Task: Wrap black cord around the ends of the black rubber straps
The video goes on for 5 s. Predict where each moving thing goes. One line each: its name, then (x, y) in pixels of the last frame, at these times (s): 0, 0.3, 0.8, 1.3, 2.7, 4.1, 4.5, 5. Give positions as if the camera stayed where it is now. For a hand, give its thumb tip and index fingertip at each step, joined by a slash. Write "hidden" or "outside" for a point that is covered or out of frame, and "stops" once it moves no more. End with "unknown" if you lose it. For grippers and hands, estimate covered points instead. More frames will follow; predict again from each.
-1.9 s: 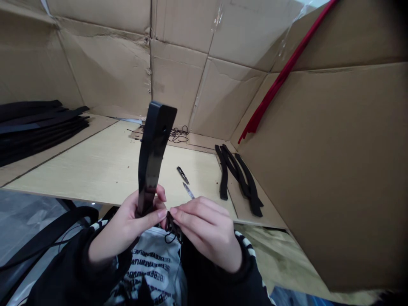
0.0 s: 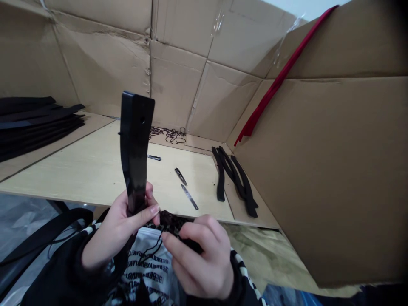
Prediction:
black rubber strap: (136, 166) (143, 168) (139, 168) (137, 166) (143, 169) (154, 172) (153, 172) (149, 172)
black cord: (165, 224) (165, 221) (165, 223) (163, 224) (160, 222) (170, 215) (169, 223) (169, 218)
left hand: (160, 203)/(152, 193) (165, 206)/(156, 199) (162, 203)/(153, 192) (160, 206)/(152, 195) (165, 205)/(152, 194) (169, 213)/(157, 210) (168, 213)/(158, 209) (165, 212)/(154, 210)
right hand: (180, 239)/(166, 233) (169, 218)/(163, 212) (183, 223)/(177, 223) (169, 219)/(164, 216) (166, 222)/(165, 216) (175, 215)/(175, 216) (172, 225)/(172, 219) (177, 210)/(177, 213)

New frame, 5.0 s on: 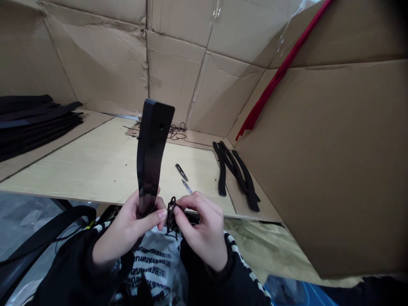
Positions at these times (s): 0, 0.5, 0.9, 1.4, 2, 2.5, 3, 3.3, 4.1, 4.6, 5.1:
black rubber strap: (150, 168) (120, 166) (113, 162) (121, 162) (127, 160) (131, 161) (128, 161) (141, 165) (84, 166) (132, 166) (141, 167)
black cord: (171, 214) (179, 210) (181, 205) (159, 230) (160, 223) (155, 227) (163, 222) (165, 214) (161, 233) (167, 224) (168, 226)
left hand: (167, 208)/(155, 206) (160, 212)/(144, 205) (153, 203)/(139, 195) (158, 205)/(143, 197) (160, 203)/(146, 197) (163, 202)/(150, 198) (159, 198)/(147, 193) (163, 200)/(154, 195) (121, 255)/(135, 217) (165, 223)/(165, 213) (164, 218)/(162, 216)
right hand: (180, 206)/(180, 209) (201, 188)/(201, 190) (211, 197)/(207, 192) (199, 192)/(193, 179) (157, 226)/(156, 220) (153, 225)/(155, 218) (165, 216)/(167, 211) (168, 205)/(164, 199) (166, 236)/(167, 234) (168, 229)/(171, 221) (172, 224)/(163, 214)

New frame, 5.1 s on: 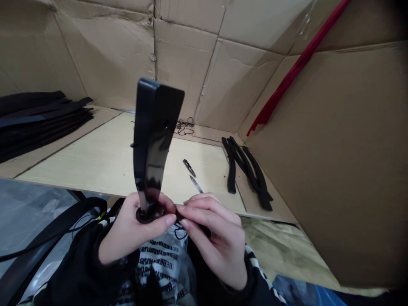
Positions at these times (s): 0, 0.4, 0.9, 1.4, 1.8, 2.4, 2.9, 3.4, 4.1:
black rubber strap: (150, 162) (163, 158) (161, 157) (183, 165) (185, 165) (172, 160) (166, 158) (182, 167) (183, 165)
black cord: (179, 223) (177, 216) (178, 211) (180, 212) (188, 218) (188, 218) (181, 211) (185, 215) (181, 213)
left hand: (175, 214)/(172, 212) (179, 218)/(174, 211) (179, 211)/(175, 207) (183, 213)/(178, 210) (182, 215)/(180, 216) (175, 210)/(174, 207) (180, 202)/(179, 195) (185, 206)/(188, 202) (177, 202)/(175, 201)
right hand: (183, 222)/(175, 211) (187, 219)/(182, 210) (187, 211)/(181, 208) (189, 214)/(186, 213) (200, 216)/(200, 218) (204, 214)/(202, 214) (186, 201)/(189, 203) (189, 200)/(197, 192) (191, 211)/(201, 204)

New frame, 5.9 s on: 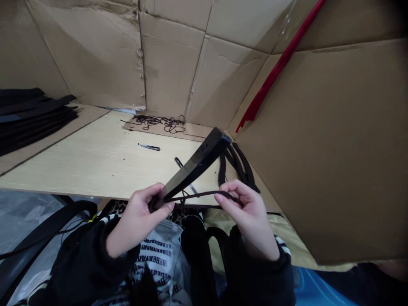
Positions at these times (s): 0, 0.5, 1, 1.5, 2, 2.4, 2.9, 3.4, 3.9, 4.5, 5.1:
black rubber strap: (190, 171) (195, 172) (145, 148) (153, 152) (153, 152) (156, 152) (153, 150) (163, 150) (166, 148) (165, 148) (180, 149)
black cord: (186, 197) (193, 206) (176, 209) (174, 208) (178, 204) (169, 216) (169, 216) (173, 212) (175, 213) (173, 213) (179, 209)
left hand: (173, 201)/(167, 203) (174, 203)/(168, 208) (167, 190)/(164, 189) (173, 193)/(168, 192) (173, 191)/(167, 192) (176, 192)/(167, 191) (176, 195)/(168, 194) (180, 196)/(173, 194) (180, 196)/(172, 194) (179, 200)/(171, 199) (183, 196)/(175, 198)
right hand: (214, 194)/(220, 197) (224, 205)/(228, 206) (290, 219)/(236, 199) (157, 229)/(180, 218) (186, 210)/(182, 200) (182, 274)/(170, 252) (186, 211)/(180, 208) (185, 205)/(181, 204) (189, 206)/(190, 205) (184, 207)/(189, 207) (192, 191)/(185, 193)

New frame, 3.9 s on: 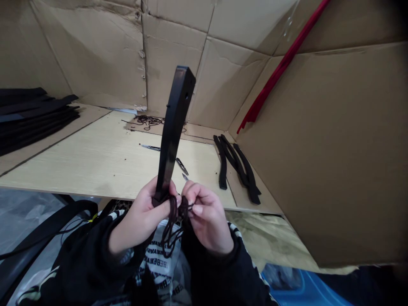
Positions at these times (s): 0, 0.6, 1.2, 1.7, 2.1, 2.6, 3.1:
black rubber strap: (169, 149) (168, 149) (183, 150) (168, 148) (168, 151) (164, 148) (162, 147)
black cord: (178, 214) (175, 214) (181, 210) (178, 202) (180, 200) (174, 209) (173, 209)
left hand: (183, 197)/(175, 195) (182, 201)/(174, 200) (185, 197)/(177, 199) (180, 197)/(172, 197) (179, 193)/(171, 193) (176, 192)/(168, 191) (175, 192)/(168, 192)
right hand: (192, 207)/(192, 206) (186, 208)/(192, 207) (194, 192)/(187, 194) (189, 190)/(181, 186) (190, 195)/(198, 184) (185, 199)/(183, 199) (182, 208)/(182, 207)

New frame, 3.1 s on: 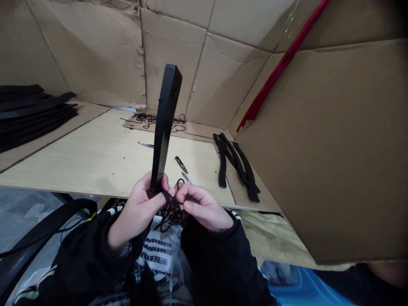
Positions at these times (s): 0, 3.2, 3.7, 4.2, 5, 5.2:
black rubber strap: (161, 144) (140, 150) (145, 149) (142, 151) (150, 151) (149, 151)
black cord: (172, 207) (159, 193) (172, 193) (168, 194) (167, 211) (166, 213)
left hand: (174, 191)/(167, 190) (163, 185)/(152, 183) (167, 187)/(155, 187) (167, 185)/(153, 187) (172, 192)/(158, 196) (171, 190)/(158, 195)
right hand: (181, 207)/(181, 206) (289, 200)/(295, 180) (215, 196)/(213, 205) (322, 211)/(324, 212) (177, 206)/(170, 200) (169, 216)/(168, 201)

